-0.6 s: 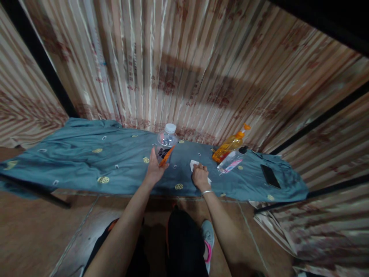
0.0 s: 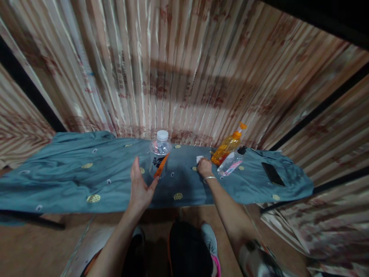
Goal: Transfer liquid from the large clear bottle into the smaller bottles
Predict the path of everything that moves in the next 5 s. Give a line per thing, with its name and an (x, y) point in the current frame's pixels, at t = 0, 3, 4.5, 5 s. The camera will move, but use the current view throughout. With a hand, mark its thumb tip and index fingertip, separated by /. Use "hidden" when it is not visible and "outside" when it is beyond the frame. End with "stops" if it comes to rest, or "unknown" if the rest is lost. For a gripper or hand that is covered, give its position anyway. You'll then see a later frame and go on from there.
large clear bottle with white cap: (160, 155) (171, 165) (169, 170) (149, 157)
white tissue: (199, 160) hidden (165, 143) (185, 182)
left hand: (157, 176)/(137, 158) (170, 164)/(166, 159) (164, 159)/(162, 160) (158, 160)/(144, 156)

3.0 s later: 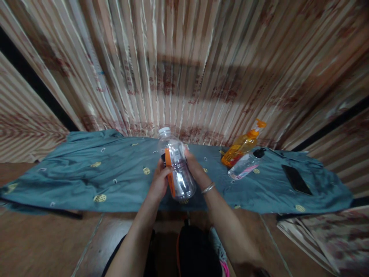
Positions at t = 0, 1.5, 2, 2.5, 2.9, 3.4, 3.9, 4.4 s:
large clear bottle with white cap: (176, 167) (173, 172) (152, 157) (158, 158) (159, 159) (160, 158) stops
white tissue: hidden (169, 144) (192, 184) (204, 172) (210, 166) (195, 190) (219, 189) (203, 175)
left hand: (174, 166)/(170, 159) (168, 161)/(167, 160) (162, 161)/(148, 156) (170, 168)/(151, 157) (169, 168)/(155, 157) unknown

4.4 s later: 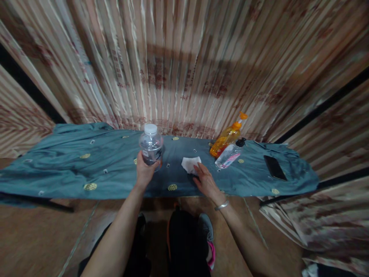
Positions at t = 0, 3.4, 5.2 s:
black smartphone: (275, 167) (262, 273) (174, 243)
left hand: (159, 161)/(147, 151) (233, 228)/(230, 221) (161, 227)/(162, 218)
right hand: (195, 178)/(192, 166) (248, 237)/(242, 216) (177, 275)/(174, 250)

